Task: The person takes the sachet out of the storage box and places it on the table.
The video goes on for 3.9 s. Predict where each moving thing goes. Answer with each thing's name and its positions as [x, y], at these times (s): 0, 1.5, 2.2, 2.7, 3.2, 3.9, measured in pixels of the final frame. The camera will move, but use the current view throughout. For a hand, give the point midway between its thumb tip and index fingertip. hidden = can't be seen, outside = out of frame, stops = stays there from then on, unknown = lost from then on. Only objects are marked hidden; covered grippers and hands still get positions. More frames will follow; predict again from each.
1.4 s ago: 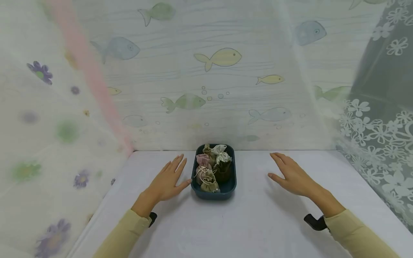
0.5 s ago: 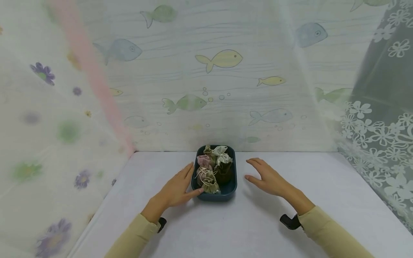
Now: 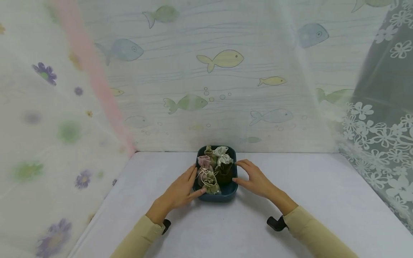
dark brown sachet: [225, 174] [222, 174] [224, 165] [230, 162] [240, 161] [256, 160]
right hand: [232, 170] [220, 170] [223, 160] [230, 156] [240, 155] [257, 155]

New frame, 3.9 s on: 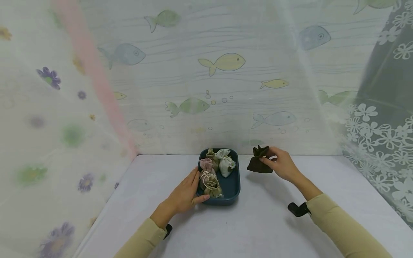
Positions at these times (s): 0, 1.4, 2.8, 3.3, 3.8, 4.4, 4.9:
dark brown sachet: [259, 163] [281, 167] [285, 166] stops
right hand: [259, 157] [282, 161] [281, 169] [253, 173] [227, 179] [216, 183] [212, 186]

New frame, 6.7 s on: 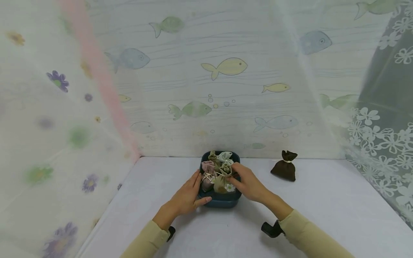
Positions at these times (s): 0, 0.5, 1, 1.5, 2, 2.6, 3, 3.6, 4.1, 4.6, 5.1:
tan sachet with white flower: [223, 183] [231, 180] [246, 177] [258, 171] [261, 165] [257, 162] [256, 165] stops
right hand: [223, 176] [233, 175] [246, 170] [259, 166] [263, 161] [258, 158] [258, 162] [261, 161] [254, 167] [241, 171] [230, 171]

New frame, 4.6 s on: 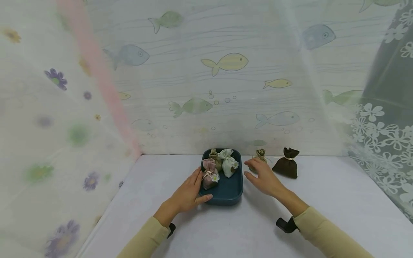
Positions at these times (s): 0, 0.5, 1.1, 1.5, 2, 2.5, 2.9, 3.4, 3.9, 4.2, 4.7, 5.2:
pink sachet: [210, 176] [210, 176] [210, 176] [210, 176] [209, 175] [209, 176] [210, 177] [210, 178] [214, 176] [223, 173] [241, 171] [257, 170]
right hand: [242, 168] [231, 169] [216, 167] [213, 169] [212, 169] [209, 174] [210, 177] [209, 177] [217, 174] [225, 171] [243, 168] [260, 168]

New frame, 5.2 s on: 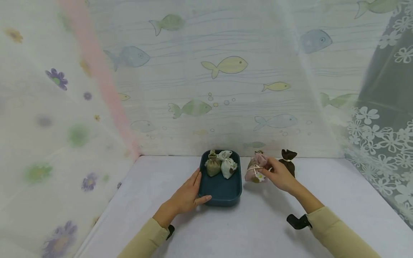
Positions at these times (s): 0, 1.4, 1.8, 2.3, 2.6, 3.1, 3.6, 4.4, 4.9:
right hand: [259, 169] [264, 172] [267, 173] [260, 175] [251, 176] [236, 171] [228, 162] [223, 160] [224, 162]

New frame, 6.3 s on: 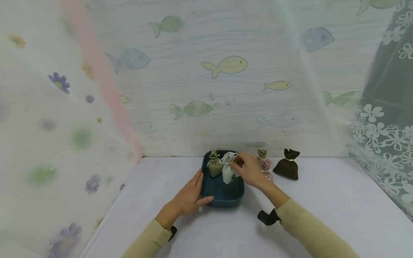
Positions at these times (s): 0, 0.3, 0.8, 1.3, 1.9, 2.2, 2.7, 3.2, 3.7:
white sachet: [228, 169] [235, 172] [248, 176] [265, 179] [283, 179] stops
right hand: [230, 164] [236, 167] [250, 171] [267, 174] [285, 174] [288, 172] [288, 173] [291, 175] [287, 179]

